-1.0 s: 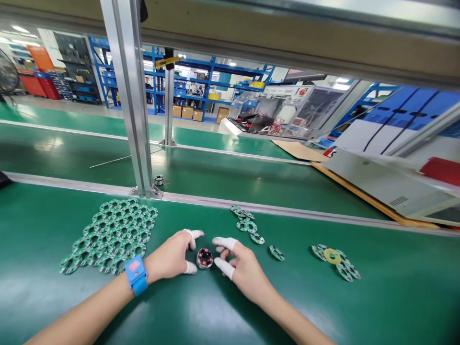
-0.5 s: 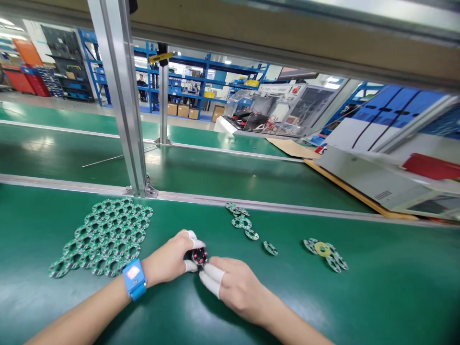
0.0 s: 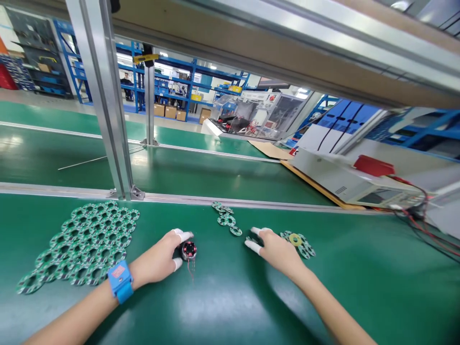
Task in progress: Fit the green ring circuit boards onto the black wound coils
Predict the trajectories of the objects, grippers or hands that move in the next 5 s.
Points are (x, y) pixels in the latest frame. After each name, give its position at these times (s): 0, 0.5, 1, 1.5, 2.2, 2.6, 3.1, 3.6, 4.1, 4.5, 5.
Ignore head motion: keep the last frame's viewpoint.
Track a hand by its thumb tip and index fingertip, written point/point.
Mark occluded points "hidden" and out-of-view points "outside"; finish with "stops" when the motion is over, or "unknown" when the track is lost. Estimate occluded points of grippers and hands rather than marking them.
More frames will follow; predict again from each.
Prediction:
black wound coil: (188, 250) (189, 250) (188, 249) (188, 248) (186, 249) (188, 249) (190, 247) (194, 245) (197, 245) (194, 242) (196, 239)
green ring circuit board: (254, 240) (211, 250) (210, 243) (195, 240) (191, 244) (192, 244) (194, 244) (198, 242) (201, 242) (195, 240) (197, 236)
left hand: (177, 259)/(194, 235) (183, 241)/(190, 237) (194, 263)/(186, 249) (193, 262)/(184, 250) (192, 259)/(184, 251) (191, 260)/(184, 253) (192, 260)/(186, 253) (191, 260)/(188, 254) (191, 259)/(189, 254) (193, 259)/(187, 251) (183, 259)/(195, 264)
right hand: (252, 241)/(251, 232) (226, 245)/(213, 235) (214, 250)/(210, 238) (201, 251)/(194, 237) (195, 253)/(193, 245) (196, 254)/(190, 252) (199, 256)/(194, 254) (199, 258)/(194, 255) (194, 259)/(191, 253) (198, 258)/(186, 245) (200, 257)/(189, 241)

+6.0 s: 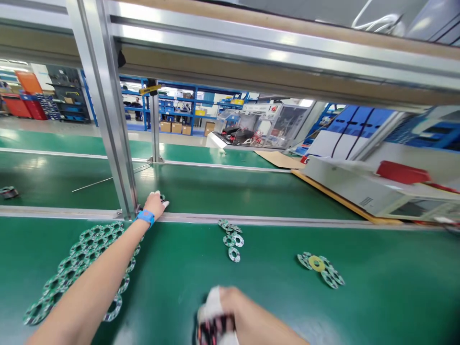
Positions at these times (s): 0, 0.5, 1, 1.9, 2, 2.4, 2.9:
black wound coil: (162, 199) (149, 206) stops
green ring circuit board: (162, 196) (149, 202) stops
black wound coil: (213, 329) (202, 279) (201, 279) (199, 278) (196, 270) (198, 278) (198, 280)
green ring circuit board: (234, 254) (234, 254) (234, 254) (211, 266) (213, 262) (209, 273) (203, 276)
left hand: (171, 201)/(170, 196) (205, 295)/(210, 257) (202, 289)/(212, 283) (205, 260)/(204, 280) (211, 269)/(204, 274) (212, 294)/(198, 281) (205, 291)/(196, 283)
right hand: (206, 330)/(203, 311) (204, 288)/(198, 268) (205, 327)/(204, 329) (210, 275)/(206, 257) (213, 271)/(210, 255) (210, 280)/(205, 272) (207, 288)/(198, 274)

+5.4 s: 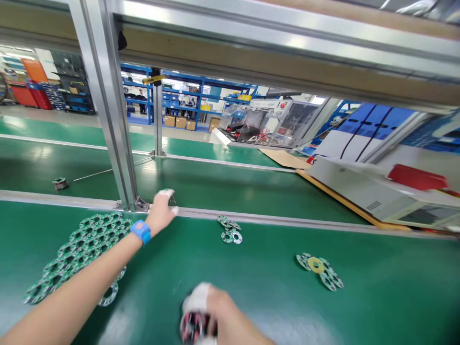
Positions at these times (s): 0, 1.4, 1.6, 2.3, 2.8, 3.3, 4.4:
black wound coil: (172, 201) (139, 196) stops
green ring circuit board: (172, 198) (105, 192) stops
black wound coil: (193, 327) (198, 273) stops
green ring circuit board: (227, 237) (225, 238) (217, 253) (216, 259) (200, 270) stops
left hand: (175, 216)/(179, 203) (194, 284)/(205, 270) (186, 280)/(204, 270) (202, 292)/(195, 273) (202, 289)/(192, 275) (202, 287)/(192, 276) (202, 282)/(193, 277)
right hand: (193, 336)/(187, 313) (225, 239)/(217, 238) (221, 255)/(212, 250) (218, 267)/(214, 256) (205, 278)/(195, 264) (202, 277)/(196, 266) (201, 279)/(194, 268)

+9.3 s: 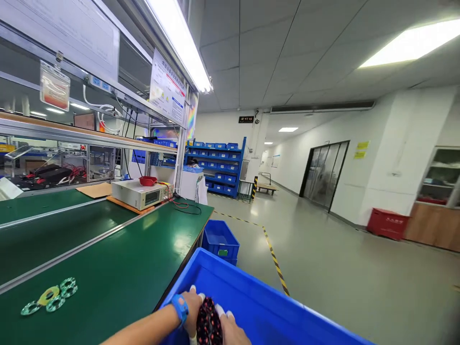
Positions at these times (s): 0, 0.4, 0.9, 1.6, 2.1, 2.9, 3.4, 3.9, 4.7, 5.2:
bunch of black wound coils: (208, 322) (208, 300) outside hidden hidden hidden hidden hidden hidden hidden
right hand: outside/(216, 307) (213, 329)/(212, 281) outside unknown

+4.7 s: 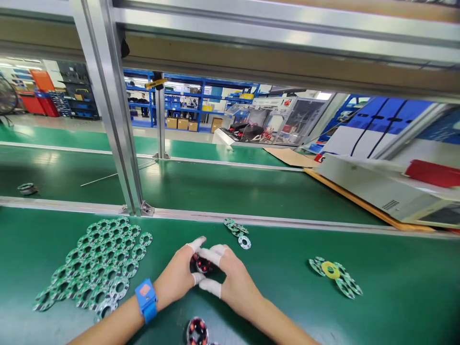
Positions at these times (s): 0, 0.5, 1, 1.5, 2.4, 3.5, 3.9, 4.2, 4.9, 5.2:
green ring circuit board: hidden hidden hidden hidden (220, 249) (203, 264) stops
small pile of green ring circuit boards: (238, 231) (239, 229) (242, 258) stops
left hand: (203, 277)/(207, 241) (203, 276)/(211, 261) (196, 279)/(209, 259) (194, 260)/(206, 242) (207, 285)/(198, 264) (206, 270)/(196, 268) (204, 269)/(197, 269) (203, 269)/(197, 269) (191, 278)/(202, 288) (191, 263)/(203, 246)
right hand: (206, 272)/(202, 255) (231, 233)/(226, 233) (241, 248)/(235, 240) (243, 247)/(240, 246) (217, 257)/(213, 249) (201, 269)/(199, 258) (202, 272)/(198, 265) (201, 275)/(197, 266) (213, 273)/(202, 253) (221, 304)/(208, 306)

